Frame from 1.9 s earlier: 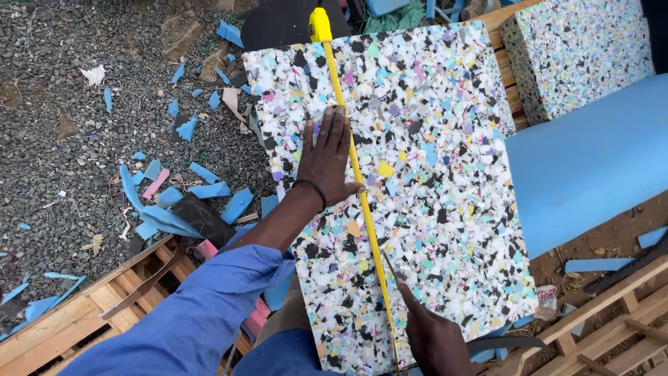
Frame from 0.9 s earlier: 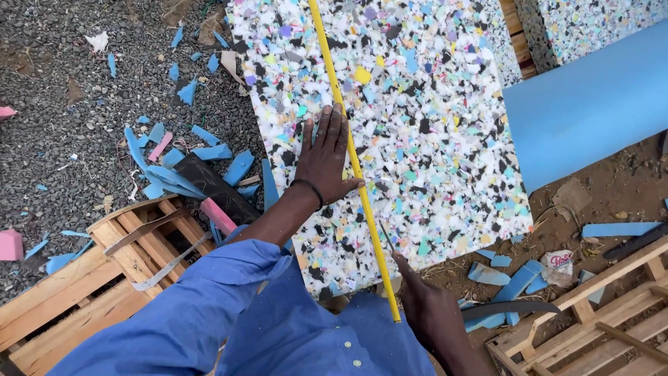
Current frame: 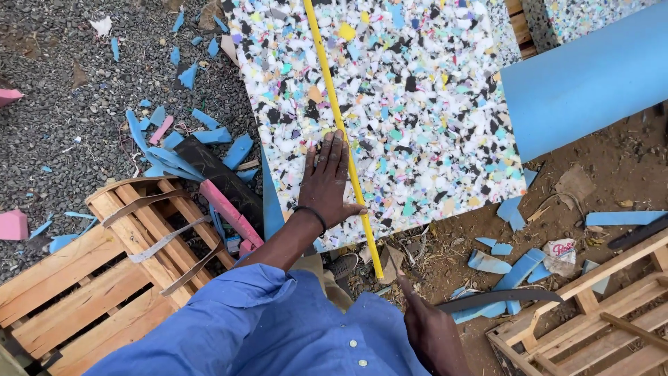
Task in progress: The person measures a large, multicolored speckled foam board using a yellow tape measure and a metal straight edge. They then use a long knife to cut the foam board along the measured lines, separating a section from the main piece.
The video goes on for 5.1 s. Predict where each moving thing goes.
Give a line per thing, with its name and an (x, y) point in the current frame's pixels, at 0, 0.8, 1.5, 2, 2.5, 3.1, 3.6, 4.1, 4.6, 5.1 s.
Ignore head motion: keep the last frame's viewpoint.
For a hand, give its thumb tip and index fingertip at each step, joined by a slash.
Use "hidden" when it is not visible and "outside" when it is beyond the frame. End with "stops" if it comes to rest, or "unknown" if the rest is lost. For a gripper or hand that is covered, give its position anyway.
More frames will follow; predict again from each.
yellow tape measure: (332, 94) (332, 94) (329, 80) outside outside (417, 76) (417, 68) stops
long thin knife: (397, 267) (352, 145) (386, 290) (391, 229) (396, 157) (484, 89) (363, 17) outside outside outside
left hand: (368, 212)/(348, 142) (367, 213)/(349, 143) (368, 199)/(347, 138) (342, 46)/(323, 33) outside (422, 79)/(409, 56) outside outside outside outside
right hand: (409, 311)/(402, 275) (369, 181)/(357, 156) (375, 237)/(385, 236) unknown

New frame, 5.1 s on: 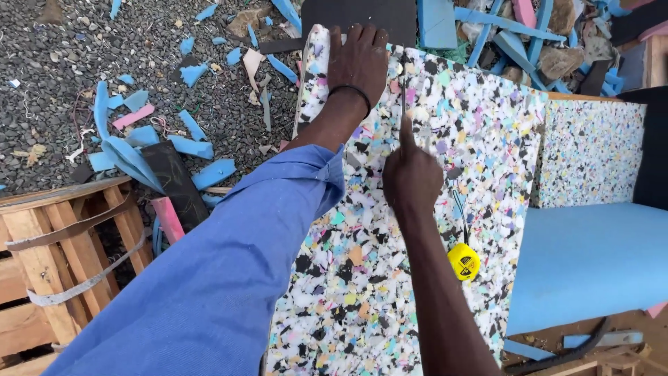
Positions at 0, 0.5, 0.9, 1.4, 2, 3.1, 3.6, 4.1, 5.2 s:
long thin knife: (404, 96) (404, 90) (399, 99) (400, 87) (399, 132) (394, 128) (381, 199) (389, 211) (388, 181)
left hand: (389, 52)/(385, 32) (408, 87)/(386, 35) (398, 69)/(389, 33) (397, 68)/(387, 32) (395, 66)/(387, 31) (396, 67)/(386, 31) (396, 64)/(388, 21) (412, 119)/(414, 83) (384, 134)/(413, 128)
right hand: (401, 152)/(405, 112) (398, 135)/(405, 96) (396, 152)/(399, 114) (399, 132)/(397, 97) (401, 183)/(397, 143) (387, 175)/(393, 139) (375, 259)/(381, 224) (380, 277)/(391, 240) (377, 239)/(389, 203)

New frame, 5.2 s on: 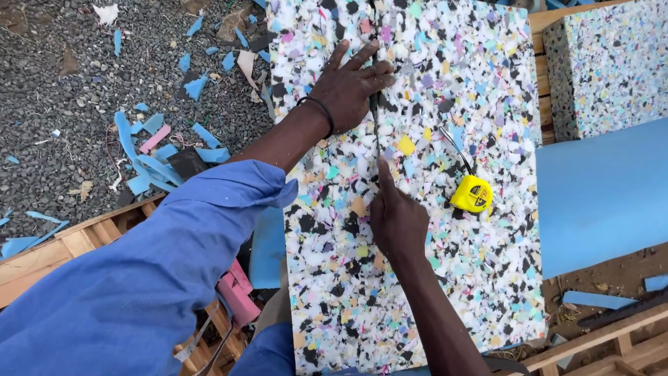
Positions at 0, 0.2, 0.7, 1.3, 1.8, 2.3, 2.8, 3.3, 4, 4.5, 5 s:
long thin knife: (378, 136) (374, 153) (376, 208) (386, 222) (386, 231) (383, 262) (384, 259) (382, 259) (382, 298) (390, 317) (382, 289)
left hand: (370, 92)/(397, 78) (368, 94)/(395, 78) (372, 94)/(395, 75) (390, 159)/(387, 129) (399, 158)/(391, 126) (399, 159)/(383, 131) (379, 207)/(385, 200) (392, 198)/(376, 192) (394, 198)/(369, 181) (388, 231)/(382, 200) (390, 257)/(389, 189)
right hand: (381, 197)/(382, 157) (380, 213)/(379, 171) (382, 257)/(383, 223) (398, 276)/(395, 240) (386, 277)/(387, 246) (386, 307)/(388, 277) (389, 319)/(391, 289) (391, 317)/(393, 284) (389, 353)/(390, 322) outside/(396, 343) (387, 335)/(387, 303)

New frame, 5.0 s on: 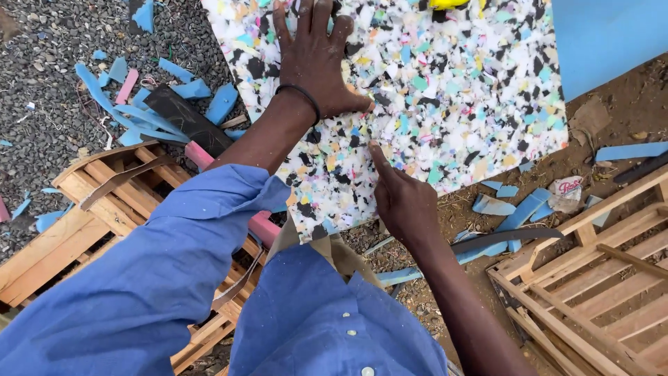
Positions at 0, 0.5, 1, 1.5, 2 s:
long thin knife: (369, 134) (381, 147) (370, 133) (371, 140) (379, 181)
right hand: (385, 182)/(377, 147) (406, 208)/(395, 169) (385, 186)/(374, 152) (384, 186)/(373, 154) (392, 220)/(381, 194)

